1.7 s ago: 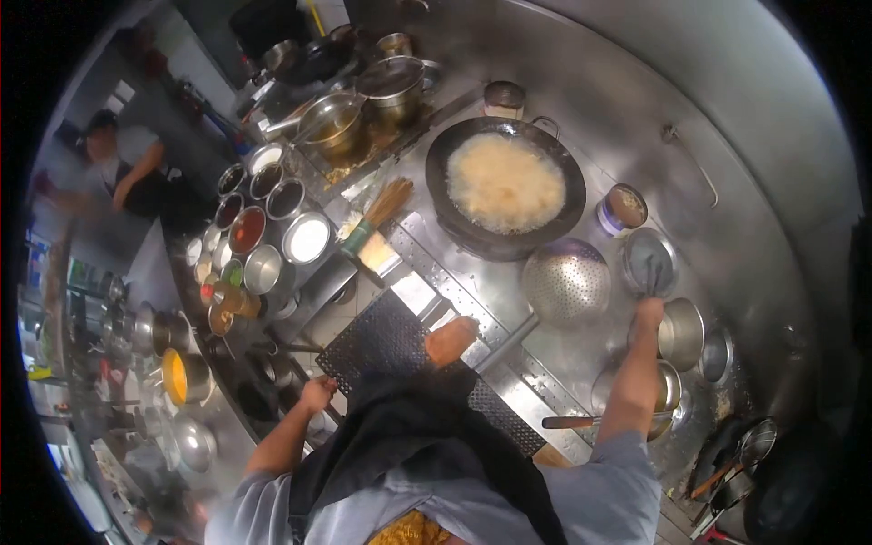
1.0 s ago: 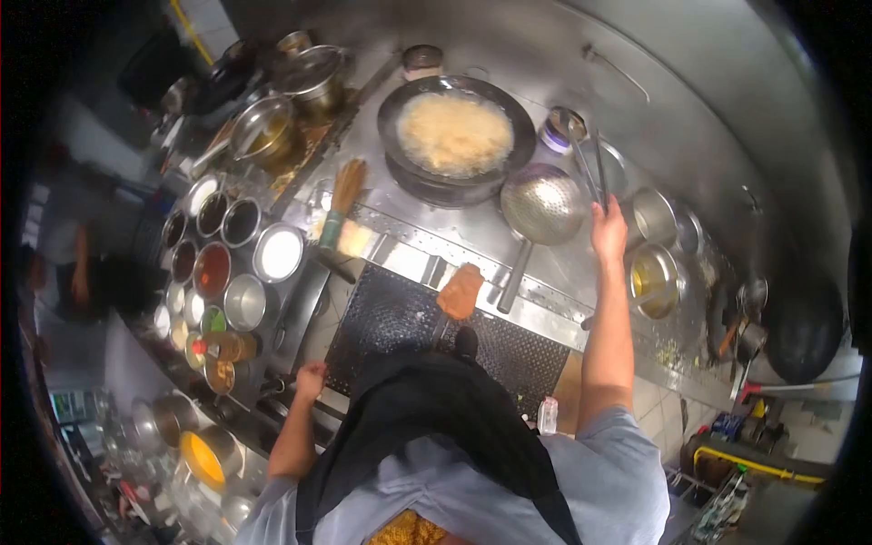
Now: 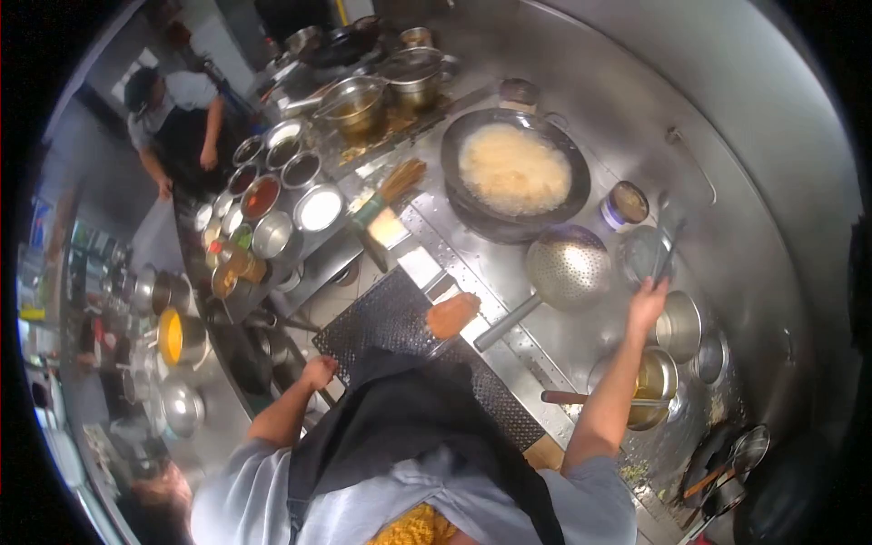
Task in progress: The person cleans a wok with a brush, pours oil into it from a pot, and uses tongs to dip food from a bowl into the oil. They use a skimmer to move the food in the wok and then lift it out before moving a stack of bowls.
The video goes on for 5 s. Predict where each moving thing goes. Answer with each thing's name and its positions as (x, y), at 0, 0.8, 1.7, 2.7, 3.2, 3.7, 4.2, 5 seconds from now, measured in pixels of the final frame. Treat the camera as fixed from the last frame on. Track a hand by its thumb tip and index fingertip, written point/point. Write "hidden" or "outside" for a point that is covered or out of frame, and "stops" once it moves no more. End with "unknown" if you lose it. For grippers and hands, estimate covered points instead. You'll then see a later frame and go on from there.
metal tongs: (664, 252) (648, 276) (574, 218) (388, 225) stops
ladle with wooden handle: (620, 401) (620, 401) (620, 401) (620, 401) (620, 401) (622, 396) (646, 302) (649, 291)
left hand: (334, 362)/(335, 365) (322, 391)/(324, 387) (340, 343)/(342, 344) (257, 318)/(260, 317) (287, 330)/(288, 332) (317, 327)/(319, 330) (317, 378)/(321, 375) (319, 359)/(325, 364)
right hand: (647, 275)/(665, 275) (639, 288)/(643, 295) (567, 249)/(592, 240) (366, 234)/(380, 228) (400, 365)/(410, 363) (601, 378)/(595, 377) (615, 336)/(609, 339) (636, 321)/(627, 314)

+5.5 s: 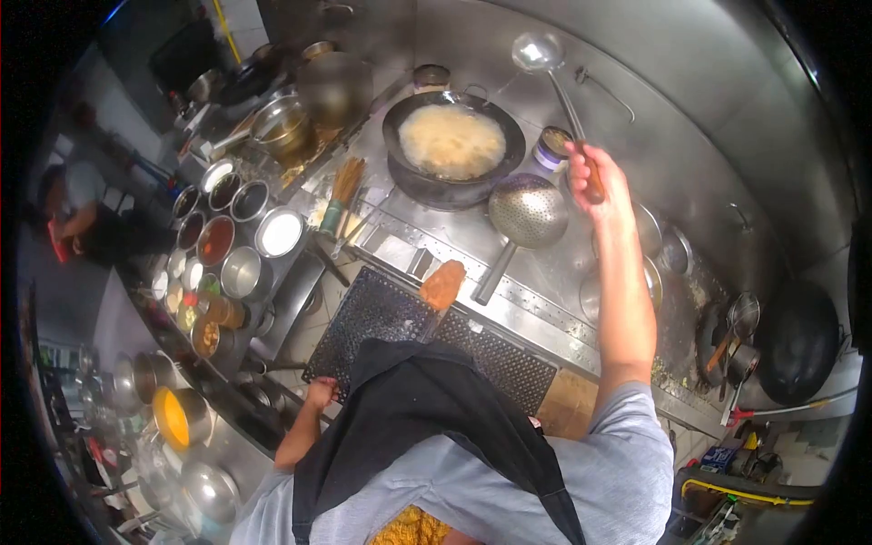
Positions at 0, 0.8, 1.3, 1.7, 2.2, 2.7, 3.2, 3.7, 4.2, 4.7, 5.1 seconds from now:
ladle with wooden handle: (567, 109) (542, 88) (638, 318) (625, 309) (613, 315) stops
wire mesh skimmer: (328, 75) (328, 75) (328, 75) (328, 75) (328, 75) (328, 75) (328, 75) (328, 75) (328, 75) (330, 75) (409, 71)
left hand: (333, 376)/(337, 378) (334, 375)/(340, 380) (322, 376)/(325, 375) (295, 351)/(297, 352) (297, 375)/(298, 370) (298, 355)/(298, 360) (288, 384)/(290, 376) (317, 356)/(317, 358) (273, 223)/(278, 218) (275, 117)/(276, 116) (316, 115)/(325, 107)
right hand: (589, 144)/(572, 143) (562, 150)/(559, 151) (607, 339)/(615, 342) (595, 321)/(603, 322) (441, 407)/(447, 407) (422, 407)/(426, 406) (405, 385)/(407, 384) unknown

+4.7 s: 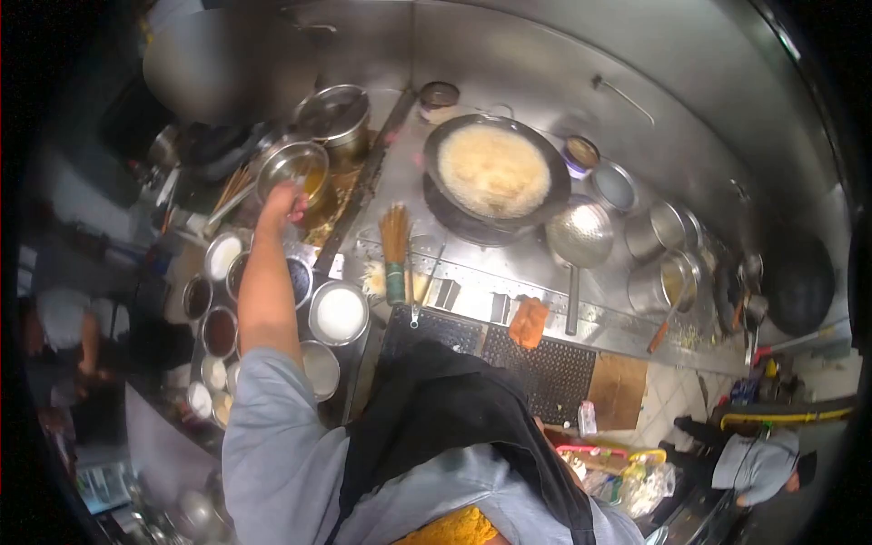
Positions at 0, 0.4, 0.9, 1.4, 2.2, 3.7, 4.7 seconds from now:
wire mesh skimmer: (334, 112) (433, 99) (479, 170) (483, 161) (448, 116) (449, 109) (472, 153)
left hand: (295, 178)/(293, 176) (364, 173)/(368, 159) (432, 223)/(432, 207) (425, 246)/(422, 229) (408, 198)/(408, 180) (398, 188)/(397, 171) (408, 247)/(410, 230)

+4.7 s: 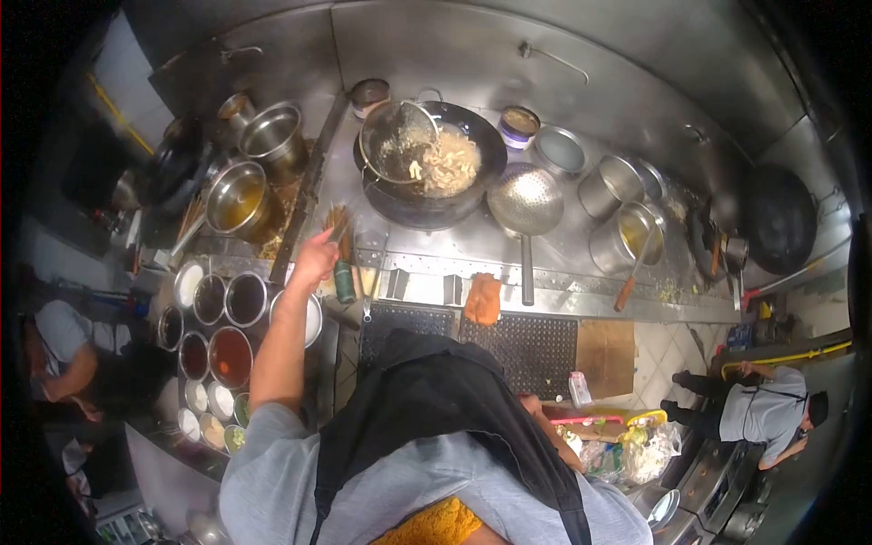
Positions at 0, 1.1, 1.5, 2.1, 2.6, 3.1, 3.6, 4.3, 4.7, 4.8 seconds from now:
wire mesh skimmer: (399, 142) (363, 88) (401, 78) (422, 137) (454, 123) (440, 140) (462, 142) (409, 144) (440, 157) (441, 158)
left hand: (336, 243)/(338, 226) (338, 124)/(340, 113) (331, 146)/(343, 124) (309, 189)/(321, 164) (369, 209)/(383, 189) (362, 167)/(373, 154) (363, 203)/(380, 180) (333, 204)/(341, 186) (365, 219)/(367, 205) (364, 222)/(366, 207)
right hand: (511, 399)/(512, 396) (516, 420)/(514, 420) (518, 414)/(516, 414) (513, 410)/(514, 406) (526, 394)/(522, 396) (511, 412)/(510, 408) (514, 409)/(510, 408) (515, 417)/(516, 415) (520, 413)/(521, 415) (521, 413)/(522, 417)

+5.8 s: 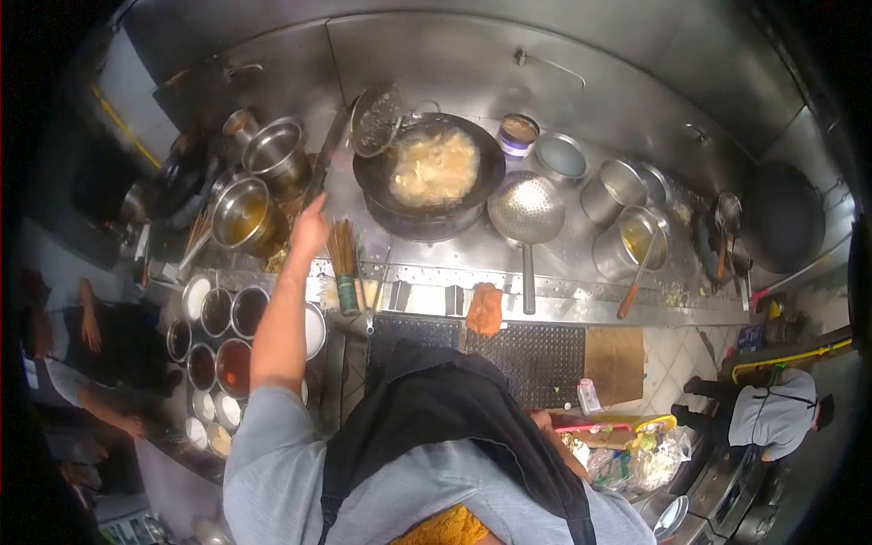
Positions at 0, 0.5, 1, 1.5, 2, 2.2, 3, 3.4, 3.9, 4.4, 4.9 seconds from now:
wire mesh skimmer: (376, 120) (406, 179) (413, 164) (404, 143) (394, 113) (373, 76) (421, 148) (437, 151) (435, 171) (423, 152) (420, 163)
left hand: (323, 214)/(324, 196) (347, 247)/(355, 234) (356, 258)/(358, 239) (351, 241)/(350, 224) (338, 211)/(340, 192) (331, 160)/(332, 140) (349, 224)/(356, 203) (341, 261)/(340, 238) (353, 268)/(355, 247) (381, 237)/(385, 211) (433, 432)/(431, 431)
right hand: (521, 413)/(523, 414) (523, 429)/(526, 425) (525, 410)/(522, 410) (520, 416)/(516, 416) (520, 421)/(519, 420) (527, 425)/(528, 425) (515, 399)/(516, 399) (520, 410)/(519, 409) (558, 388)/(554, 386) (566, 397)/(565, 395) (543, 374)/(544, 375)

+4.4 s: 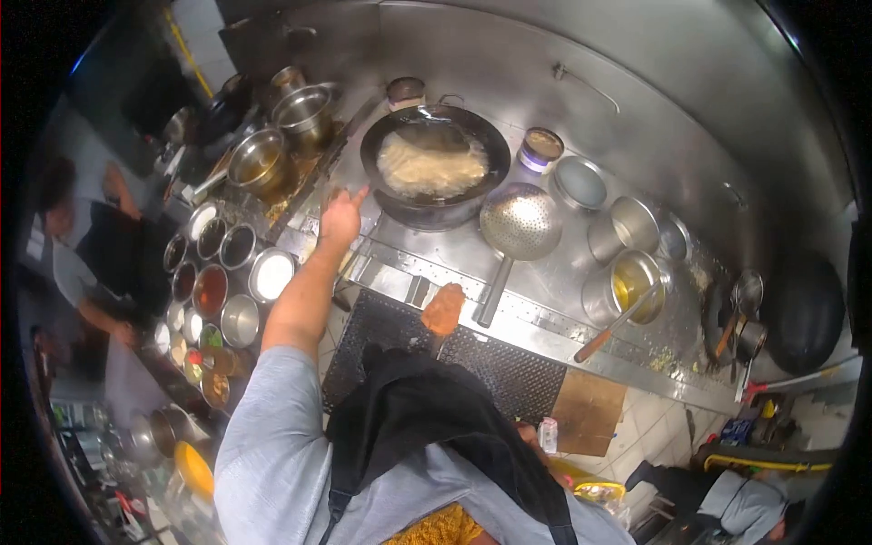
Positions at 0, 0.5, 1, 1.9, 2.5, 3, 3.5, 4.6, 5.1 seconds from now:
left hand: (352, 207)/(364, 184) (361, 411)/(362, 410) (326, 446)/(328, 442) (231, 518)/(244, 509) unknown
right hand: (508, 427)/(508, 425) (490, 395)/(491, 396) (386, 361)/(391, 362) (214, 483)/(220, 480) (150, 520)/(153, 521) unknown

